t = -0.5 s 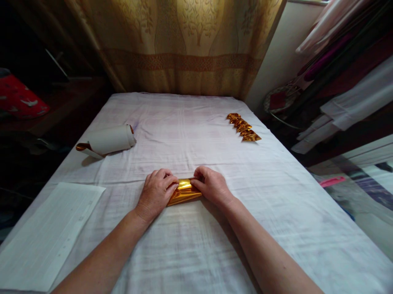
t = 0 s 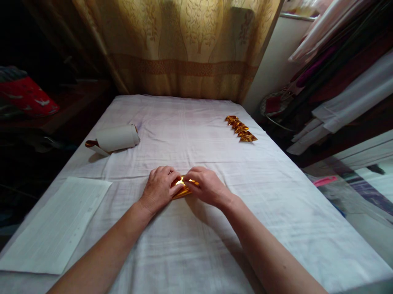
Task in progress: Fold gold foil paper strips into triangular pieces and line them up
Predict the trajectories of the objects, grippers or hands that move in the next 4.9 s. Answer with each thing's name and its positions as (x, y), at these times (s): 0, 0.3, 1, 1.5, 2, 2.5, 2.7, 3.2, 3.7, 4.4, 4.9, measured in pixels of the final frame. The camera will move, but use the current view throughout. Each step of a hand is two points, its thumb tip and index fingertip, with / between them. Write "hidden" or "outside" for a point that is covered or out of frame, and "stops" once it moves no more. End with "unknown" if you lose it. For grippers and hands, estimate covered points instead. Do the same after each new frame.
gold foil paper strip with white backing: (184, 187) (184, 186) (186, 185) (185, 185) (185, 186) (176, 187) (179, 186) (183, 184) (183, 185) (184, 185) (186, 184)
left hand: (181, 184)/(179, 181) (180, 187)/(179, 181) (183, 193)/(180, 181) (191, 191)/(181, 182) (174, 197)/(180, 180) (174, 195)/(176, 177) (174, 196)/(175, 177) (193, 219)/(197, 196) (174, 223)/(180, 198) (172, 221)/(179, 198) (181, 194)/(184, 183)
right hand: (187, 182)/(186, 185) (188, 193)/(189, 197) (198, 193)/(202, 195) (201, 192)/(202, 195) (204, 191)/(202, 192) (176, 184)/(178, 168) (186, 184)/(187, 168) unknown

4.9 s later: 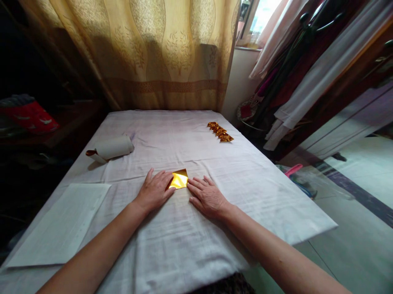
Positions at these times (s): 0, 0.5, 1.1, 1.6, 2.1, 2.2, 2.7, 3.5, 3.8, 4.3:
left hand: (173, 188)/(175, 180) (176, 189)/(176, 178) (172, 189)/(170, 188) (171, 186)/(171, 186) (167, 184)/(168, 184) (167, 183)/(167, 185) (165, 184)/(165, 185) (165, 184)/(165, 183) (164, 184)/(165, 185) (184, 199)/(184, 185)
right hand: (189, 198)/(184, 186) (184, 186)/(182, 183) (184, 187)/(180, 179) (184, 180)/(182, 182) (185, 177)/(185, 180) (184, 176)/(186, 180) (185, 178)/(187, 181) (184, 178)/(187, 181) (184, 178)/(183, 178) (183, 178)/(183, 179)

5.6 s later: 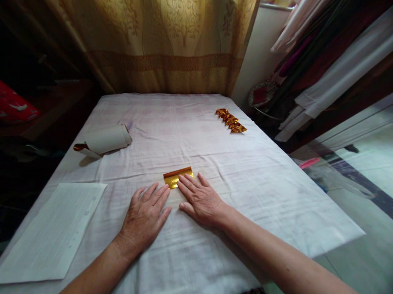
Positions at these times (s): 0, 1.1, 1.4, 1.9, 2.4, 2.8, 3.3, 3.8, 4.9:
gold foil paper strip with white backing: (178, 178) (180, 183) (182, 184) (188, 174) (182, 179) (187, 187) (184, 190) (185, 186) (184, 185)
left hand: (168, 205)/(171, 190) (167, 185)/(167, 186) (168, 186)/(167, 184) (167, 186)/(165, 177) (186, 198)/(184, 181) (172, 193)/(179, 189) (173, 202)/(180, 197) (177, 198)/(175, 200) (178, 206)/(187, 200)
right hand: (178, 205)/(176, 183) (194, 195)/(189, 180) (200, 185)/(200, 172) (205, 178)/(204, 168) (192, 192)/(182, 185) (194, 188)/(190, 174) (191, 197)/(190, 199) (196, 194)/(196, 194) (195, 189)/(197, 190)

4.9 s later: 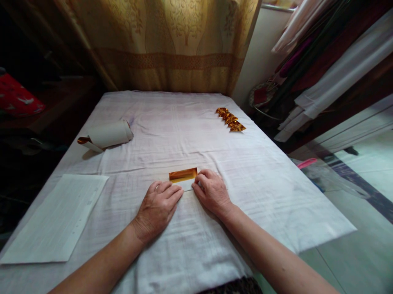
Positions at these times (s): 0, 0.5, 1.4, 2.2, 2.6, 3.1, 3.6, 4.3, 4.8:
left hand: (177, 199)/(185, 193) (174, 204)/(183, 194) (177, 192)/(174, 185) (169, 180)/(165, 168) (182, 197)/(185, 185) (184, 200)/(184, 184) (179, 194)/(180, 189) (175, 186)/(177, 182) (188, 203)/(187, 186)
right hand: (193, 184)/(195, 184) (198, 183)/(199, 183) (196, 185)/(197, 174) (196, 179)/(190, 180) (192, 172)/(191, 176) (203, 192)/(190, 181) (193, 186)/(191, 188) (192, 178)/(191, 180) (192, 177)/(191, 180)

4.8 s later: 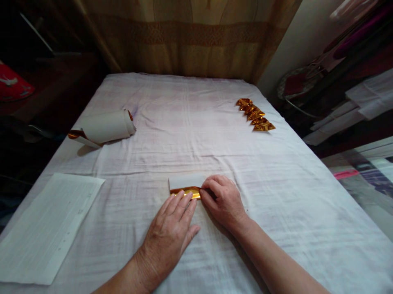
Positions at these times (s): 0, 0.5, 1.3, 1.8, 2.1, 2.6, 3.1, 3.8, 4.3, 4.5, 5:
gold foil paper strip with white backing: (185, 188) (186, 188) (187, 187) (187, 190) (188, 193) (185, 190) (187, 172) (186, 175) (188, 172) stops
left hand: (196, 223)/(197, 201) (196, 223)/(197, 200) (196, 224)/(197, 199) (174, 230)/(176, 204) (175, 226)/(177, 203) (174, 227)/(176, 204) (188, 203)/(190, 185) (185, 189)/(184, 188) (184, 187)/(184, 184) (182, 186)/(182, 183) (181, 179)/(178, 182)
right hand: (203, 188)/(202, 191) (203, 188)/(201, 187) (201, 192)/(200, 183) (203, 191)/(201, 184) (205, 199)/(194, 190) (196, 220)/(193, 190) (196, 177)/(194, 163) (191, 188)/(190, 169) (188, 183)/(186, 181) (189, 180)/(186, 181) (187, 178)/(189, 182)

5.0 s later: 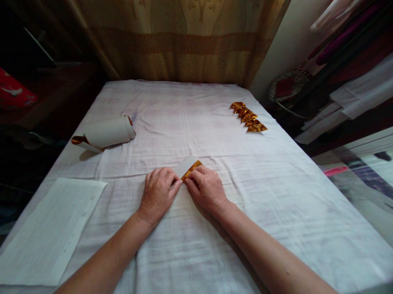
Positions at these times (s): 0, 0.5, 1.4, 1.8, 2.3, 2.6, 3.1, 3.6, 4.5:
gold foil paper strip with white backing: (187, 171) (186, 169) (185, 169) (185, 169) (189, 170) (191, 169) (181, 184) stops
left hand: (180, 180)/(177, 183) (180, 178)/(177, 182) (178, 179)/(175, 180) (177, 179)/(176, 179) (186, 183)/(188, 178) (185, 178)/(185, 180) (167, 185)/(174, 184) (180, 192)/(173, 186) (180, 187)/(173, 186)
right hand: (185, 178)/(188, 182) (186, 176)/(190, 180) (190, 176)/(190, 177) (191, 176)/(190, 178) (193, 177)/(190, 177) (197, 179)/(188, 173) (191, 190)/(190, 192) (188, 199)/(185, 189) (189, 183)/(189, 186)

